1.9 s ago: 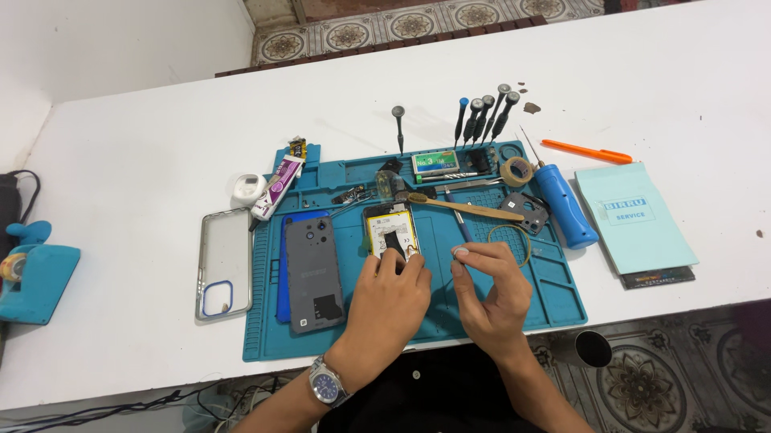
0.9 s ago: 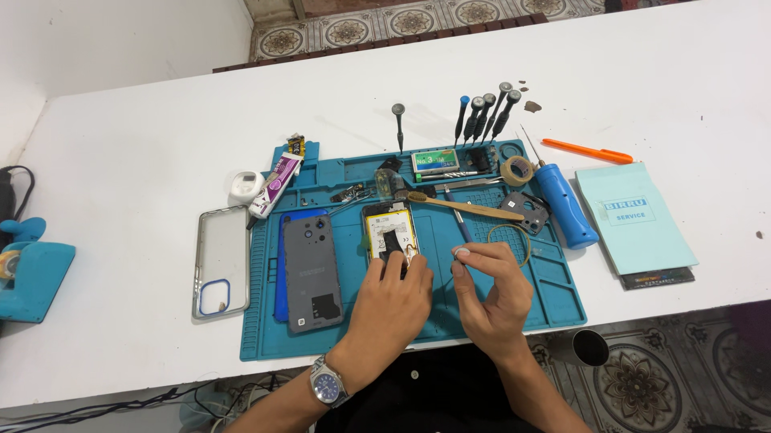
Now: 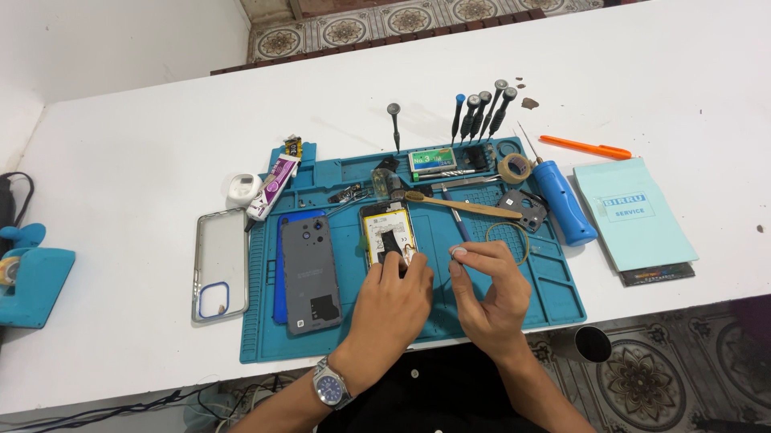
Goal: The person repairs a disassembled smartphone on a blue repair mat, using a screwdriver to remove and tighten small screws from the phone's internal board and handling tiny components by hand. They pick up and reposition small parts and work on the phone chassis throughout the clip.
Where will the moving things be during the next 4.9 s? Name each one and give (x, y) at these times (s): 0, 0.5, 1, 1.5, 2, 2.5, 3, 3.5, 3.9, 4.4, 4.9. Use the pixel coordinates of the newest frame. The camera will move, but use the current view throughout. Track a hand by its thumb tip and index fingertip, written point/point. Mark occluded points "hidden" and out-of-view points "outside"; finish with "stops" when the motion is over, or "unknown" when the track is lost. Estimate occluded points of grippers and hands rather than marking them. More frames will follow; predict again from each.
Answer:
left hand: (423, 283)/(413, 281) (419, 284)/(414, 279) (414, 296)/(420, 281) (416, 306)/(416, 300) (427, 296)/(420, 285) (428, 288)/(419, 283) (427, 286)/(416, 279) (428, 287)/(413, 273) (429, 284)/(413, 271) (432, 314)/(414, 303) (429, 320)/(420, 314)

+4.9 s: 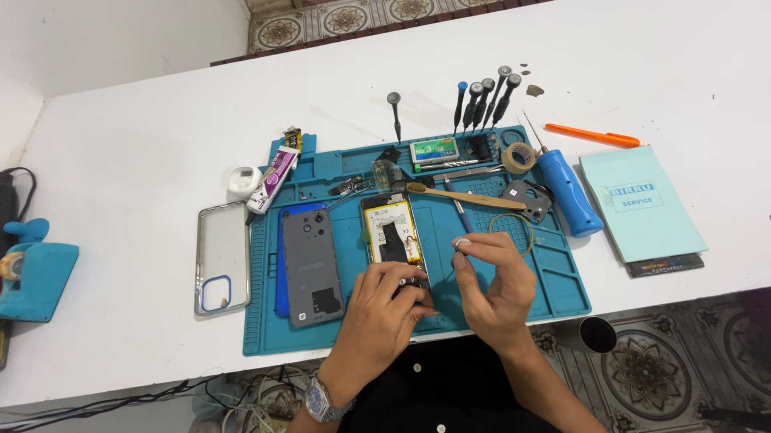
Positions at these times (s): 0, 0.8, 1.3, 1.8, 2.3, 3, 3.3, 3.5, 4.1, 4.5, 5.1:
black precision screwdriver: (459, 249) (458, 250) (459, 251) (458, 254) (461, 258) (449, 253) (446, 253) (445, 252) (428, 258) stops
left hand: (432, 313)/(423, 306) (431, 315)/(427, 307) (438, 317)/(428, 307) (437, 314)/(424, 305) (434, 313)/(429, 306) (385, 279)/(391, 271) (389, 285)/(395, 274) (395, 287)/(398, 276) (407, 272)/(406, 258) (413, 280)/(415, 248) (422, 292)/(420, 259)
right hand: (457, 255)/(464, 243) (457, 255)/(464, 244) (457, 256)/(463, 245) (458, 258)/(465, 246) (458, 259)/(466, 246) (442, 260)/(469, 234) (438, 260)/(463, 237) (437, 260)/(462, 237) (423, 266)/(436, 247) (417, 278)/(426, 250) (430, 266)/(432, 251)

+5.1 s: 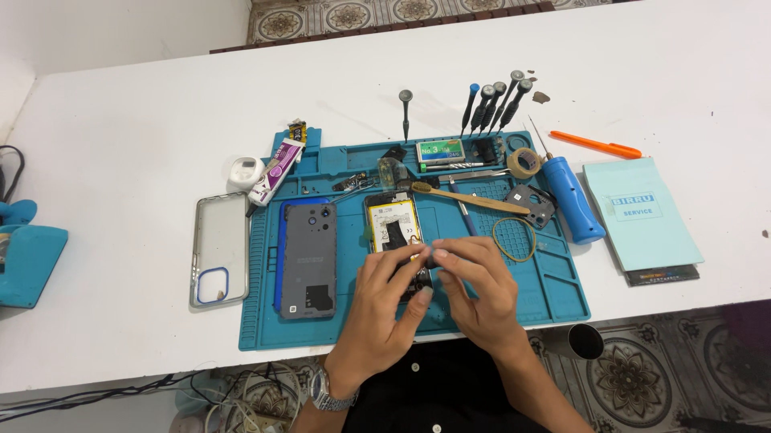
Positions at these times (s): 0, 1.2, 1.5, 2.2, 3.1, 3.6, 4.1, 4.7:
left hand: (428, 291)/(425, 259) (438, 324)/(423, 317) (442, 327)/(421, 282) (429, 333)/(410, 265) (437, 334)/(412, 327) (438, 337)/(420, 269) (427, 330)/(408, 310) (446, 339)/(429, 297)
right hand: (436, 266)/(440, 251) (430, 265)/(437, 235) (429, 266)/(434, 238) (431, 265)/(435, 240) stops

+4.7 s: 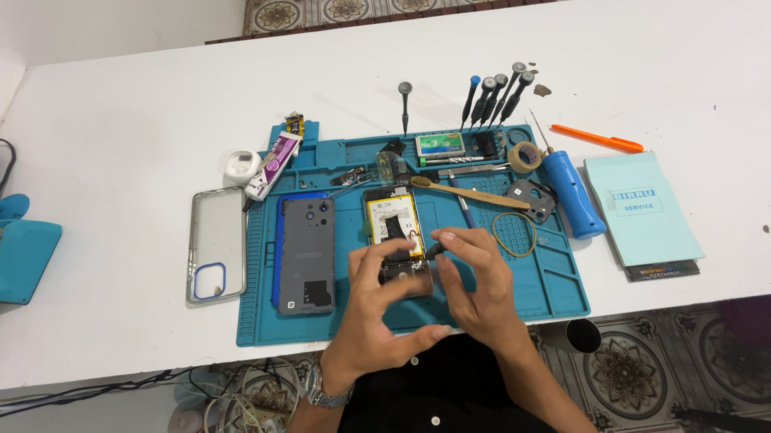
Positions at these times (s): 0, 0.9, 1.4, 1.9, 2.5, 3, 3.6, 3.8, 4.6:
black precision screwdriver: (434, 250) (433, 250) (431, 252) (432, 251) (431, 252) (433, 254) (433, 252) (440, 246) (455, 256)
left hand: (446, 336)/(429, 294) (436, 332)/(415, 321) (441, 336)/(420, 330) (434, 331)/(421, 294) (439, 336)/(413, 330) (441, 327)/(427, 270) (429, 316)/(416, 304) (397, 284)/(389, 289) (427, 289)/(423, 275)
right hand: (438, 258)/(442, 235) (436, 258)/(443, 234) (431, 264)/(441, 238) (431, 262)/(443, 233) (430, 264)/(442, 235) (449, 258)/(442, 242) (432, 262)/(441, 230) (431, 257)/(446, 223) (448, 260)/(475, 225)

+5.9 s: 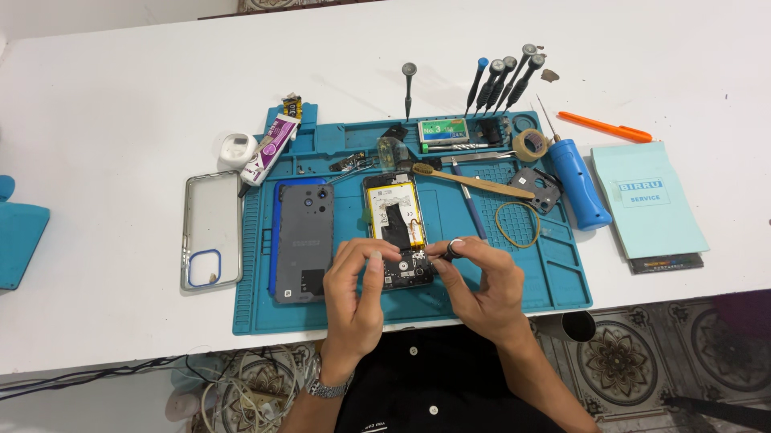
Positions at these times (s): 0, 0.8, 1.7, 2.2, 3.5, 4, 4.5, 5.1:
black precision screwdriver: (447, 254) (446, 255) (445, 256) (440, 269) stops
left hand: (376, 255)/(396, 260) (380, 257)/(398, 262) (381, 258)/(399, 263) (407, 279)/(410, 288) (398, 272)/(389, 296) (398, 270)/(393, 290) stops
right hand: (436, 263)/(457, 241) (435, 264)/(457, 244) (434, 266)/(455, 246) (440, 266)/(451, 257) (445, 279)/(457, 273) (442, 273)/(454, 265) stops

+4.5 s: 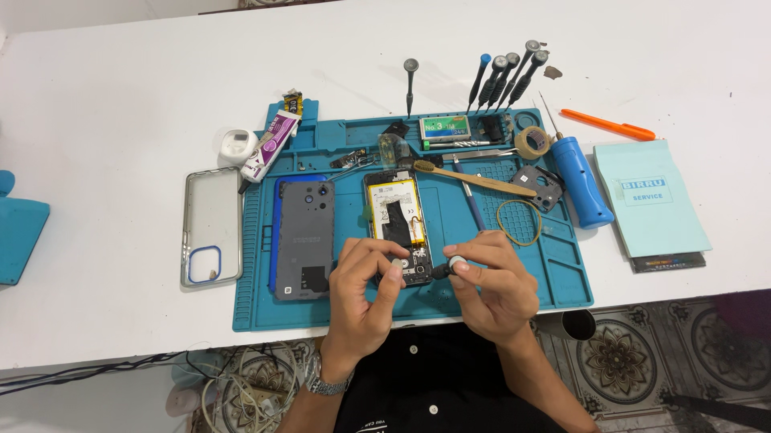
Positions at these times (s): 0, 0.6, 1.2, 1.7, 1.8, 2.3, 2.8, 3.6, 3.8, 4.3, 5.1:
black precision screwdriver: (442, 271) (442, 268) (437, 271) (439, 269) (437, 270) (434, 266) (420, 255) (418, 266) (418, 270) stops
left hand: (400, 267)/(395, 284) (400, 266)/(397, 282) (400, 263)/(397, 281) (401, 265)/(398, 281) (402, 265)/(403, 275) (416, 274)/(414, 274) (403, 274)/(401, 285) (412, 293)/(394, 304) (392, 268)/(382, 290) (397, 273)/(390, 284) (407, 287)/(400, 271)
right hand: (447, 271)/(461, 262) (448, 267)/(461, 261) (445, 272)/(455, 265) (440, 272)/(452, 263) (439, 274)/(451, 265) (434, 271)/(444, 261) (418, 258)/(426, 250) (417, 269)/(426, 261) (415, 275)/(425, 266) (417, 275)/(427, 267) (421, 277)/(431, 268)

